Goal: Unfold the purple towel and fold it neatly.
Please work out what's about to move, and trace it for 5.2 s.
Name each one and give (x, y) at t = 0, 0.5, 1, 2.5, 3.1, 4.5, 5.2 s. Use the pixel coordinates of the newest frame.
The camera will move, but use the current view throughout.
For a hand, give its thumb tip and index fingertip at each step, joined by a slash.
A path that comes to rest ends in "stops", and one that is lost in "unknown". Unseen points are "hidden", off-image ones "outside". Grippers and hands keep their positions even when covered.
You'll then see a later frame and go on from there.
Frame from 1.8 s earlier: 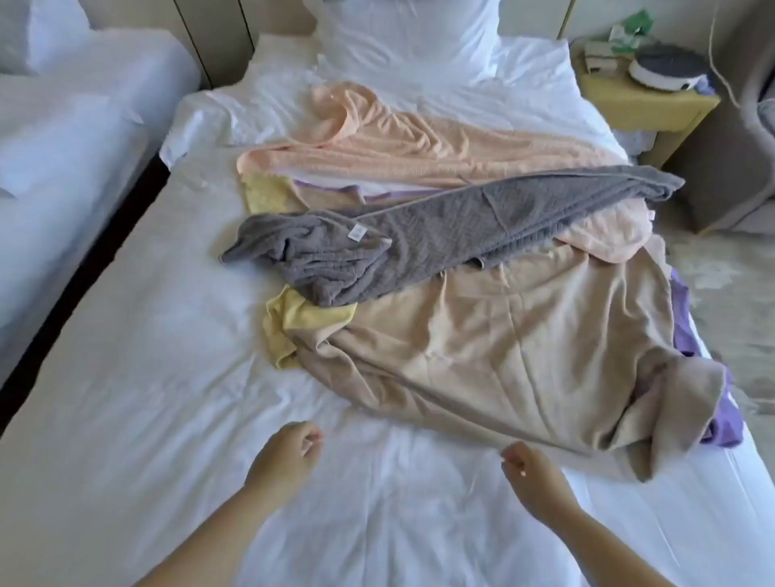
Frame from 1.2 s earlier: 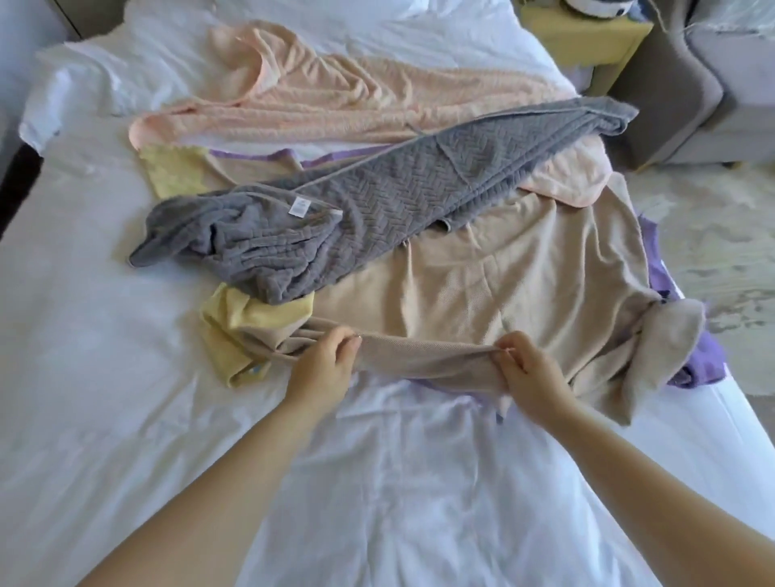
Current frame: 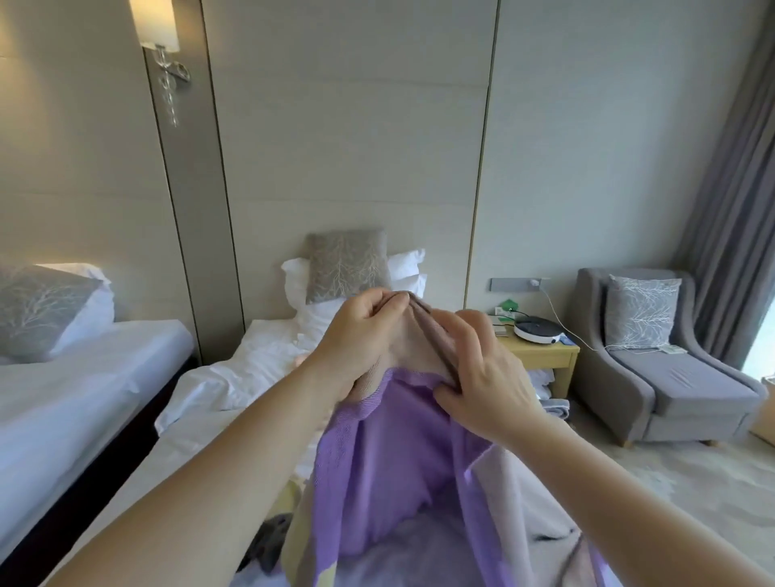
purple, beige and yellow towel: (412, 466) (393, 448) (393, 464) (400, 512) (386, 466) (355, 449) (383, 441)
left hand: (405, 290)/(411, 307) (340, 315)/(326, 301) (339, 272)/(350, 292) (372, 369)/(368, 331) (246, 300)/(261, 302) (326, 271)/(325, 258) (241, 304)/(230, 272)
right hand: (437, 378)/(433, 310) (436, 316)/(419, 316) (421, 408)/(428, 402) (369, 402)/(345, 400) (394, 370)/(406, 355) (361, 415)/(363, 401) (441, 355)/(443, 371)

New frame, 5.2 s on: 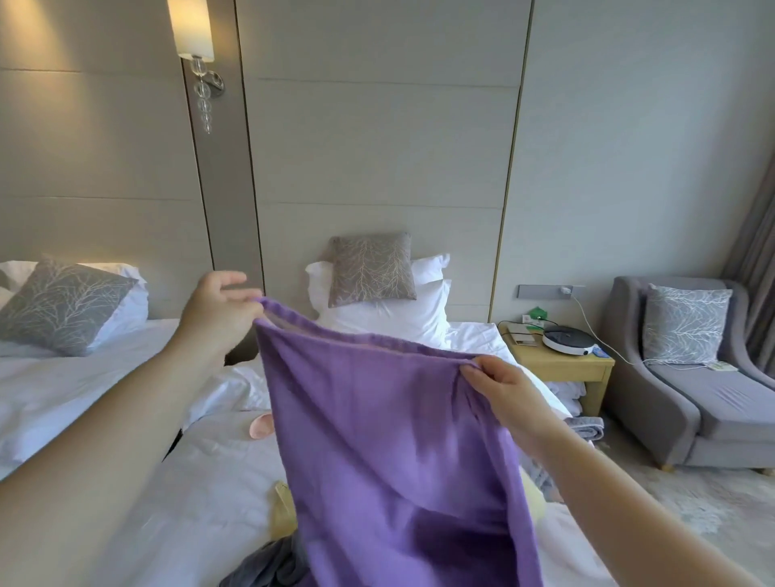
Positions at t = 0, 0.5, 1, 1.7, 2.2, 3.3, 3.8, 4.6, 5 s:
purple, beige and yellow towel: (400, 460) (433, 493) (396, 476) (374, 482) (391, 466) (392, 518) (445, 538) (425, 522) (423, 524)
left hand: (255, 309)/(245, 276) (431, 385)/(431, 387) (339, 337)/(357, 333) (362, 317)/(362, 307) (315, 346)/(312, 344) (379, 386)/(379, 388) (445, 392)/(446, 398) (389, 381)/(407, 375) (372, 397)/(390, 399)
right hand: (464, 370)/(466, 388) (455, 432)/(454, 428) (449, 406)/(445, 407) (369, 435)/(409, 420) (480, 354)/(466, 358) (458, 425)/(443, 426) (436, 401)/(434, 405) (443, 412)/(433, 411) (461, 385)/(446, 386)

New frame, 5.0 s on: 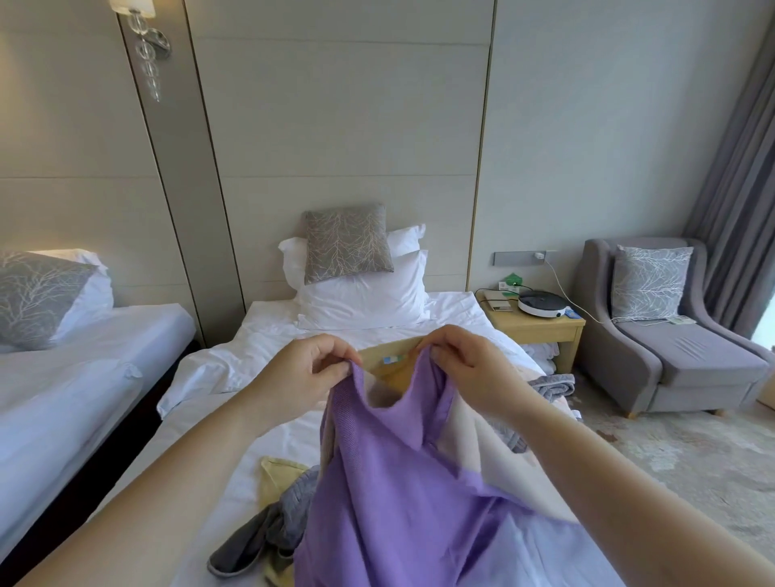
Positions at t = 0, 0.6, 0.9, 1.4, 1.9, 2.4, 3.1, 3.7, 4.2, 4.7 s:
purple, beige and yellow towel: (400, 484) (405, 492) (399, 498) (410, 494) (405, 484) (413, 491) (419, 485) (382, 479) (361, 482) (226, 551)
left hand: (345, 366)/(363, 367) (410, 377)/(404, 378) (382, 391)/(365, 393) (403, 396)/(398, 384) (369, 382)/(373, 372) (399, 374)/(390, 372) (411, 396)/(400, 376) (365, 370)/(366, 359) (318, 363)/(310, 349) (123, 415)/(113, 401)
right hand: (434, 349)/(418, 350) (400, 348)/(395, 357) (434, 390)/(420, 382) (423, 371)/(400, 370) (428, 370)/(422, 369) (401, 377)/(404, 366) (389, 371)/(390, 358) (371, 376)/(380, 371) (339, 401)/(323, 402) (188, 450)/(194, 465)

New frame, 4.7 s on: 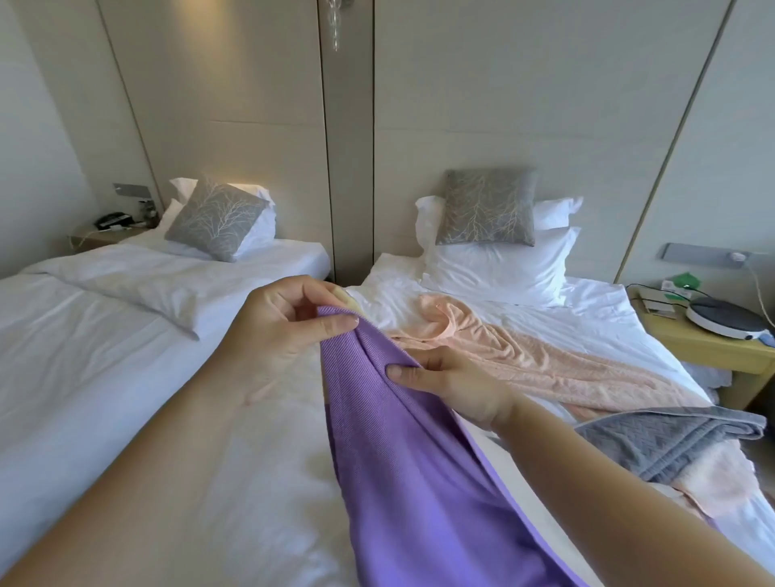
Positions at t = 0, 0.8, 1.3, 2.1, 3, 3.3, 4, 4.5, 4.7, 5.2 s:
purple, beige and yellow towel: (418, 472) (470, 479) (462, 472) (516, 490) (474, 400) (474, 403) (478, 436) (464, 430) (472, 442) (511, 477)
left hand: (356, 327)/(348, 314) (382, 247)/(376, 245) (436, 223)/(436, 217) (565, 415)/(562, 377) (433, 212)/(441, 205) (419, 188)/(416, 197) (497, 220)/(498, 222) (410, 231)/(406, 235) (428, 321)/(411, 294) (573, 356)/(562, 347)
right hand: (385, 372)/(380, 387) (549, 395)/(542, 392) (473, 417)/(489, 412) (547, 347)/(558, 380) (566, 249)/(591, 235) (605, 342)/(616, 357) (500, 385)/(505, 378) (555, 368)/(538, 368) (595, 325)/(581, 329) (563, 396)/(564, 393)

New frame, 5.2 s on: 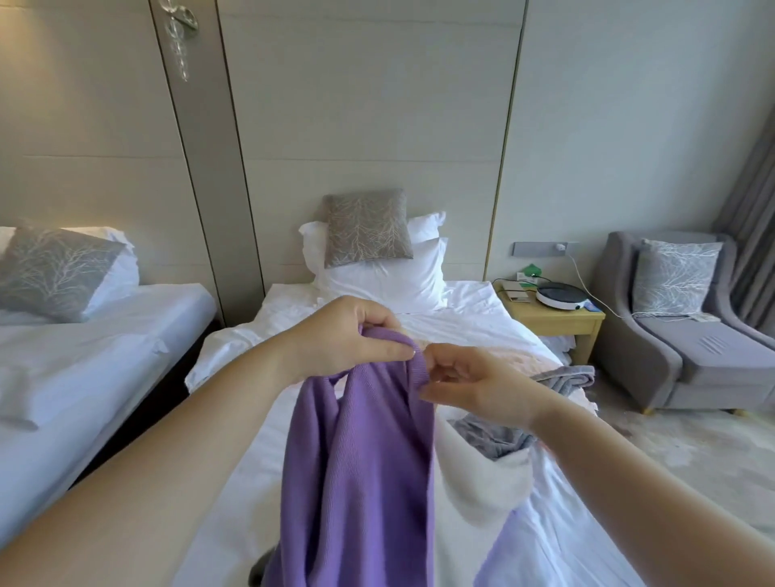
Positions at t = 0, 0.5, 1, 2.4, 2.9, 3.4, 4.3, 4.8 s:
purple, beige and yellow towel: (381, 478) (358, 453) (360, 454) (330, 443) (366, 472) (394, 487) (373, 468) (398, 438)
left hand: (414, 355)/(406, 349) (357, 294)/(361, 295) (365, 298)/(369, 292) (314, 239)/(317, 239) (350, 369)/(334, 344) (425, 373)/(426, 362) (377, 298)/(380, 296) (330, 306)/(334, 306)
right hand: (416, 392)/(415, 389) (408, 343)/(422, 351) (405, 363)/(403, 364) (374, 408)/(383, 410) (416, 377)/(425, 380) (454, 419)/(468, 409) (436, 453)/(447, 446) (493, 361)/(519, 358)

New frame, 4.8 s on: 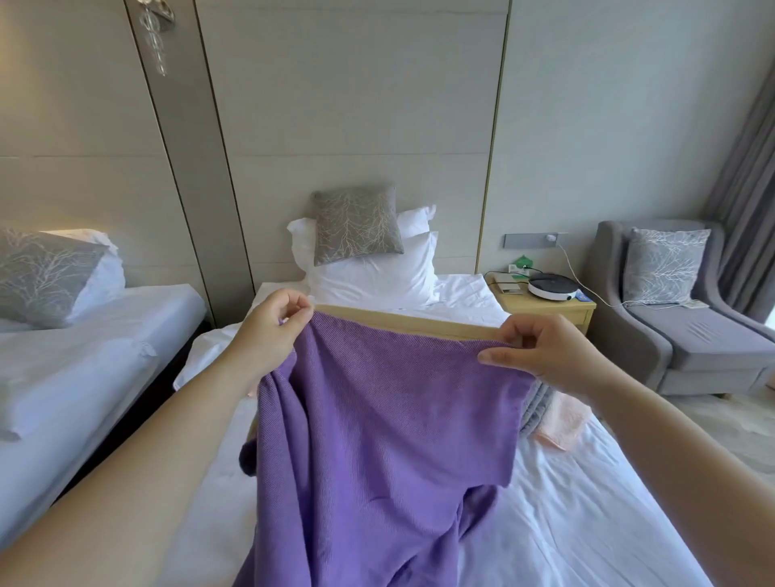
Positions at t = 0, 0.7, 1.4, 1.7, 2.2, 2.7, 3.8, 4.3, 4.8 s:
purple, beige and yellow towel: (381, 442) (407, 498) (381, 510) (387, 517) (386, 503) (383, 503) (305, 464) (364, 451) (305, 490)
left hand: (309, 306)/(313, 307) (445, 386)/(456, 379) (392, 332)/(379, 340) (383, 387)/(385, 370) (392, 355)/(406, 354) (404, 365)/(395, 350) (210, 254)/(205, 229) (327, 245)/(328, 213) (271, 268)/(267, 241)
right hand: (478, 359)/(504, 356) (419, 361)/(440, 362) (424, 363)/(432, 370) (420, 367)/(429, 375) (414, 365)/(404, 360) (400, 362)/(399, 354) (358, 441)/(371, 442) (372, 336)/(363, 350) (387, 460)/(382, 450)

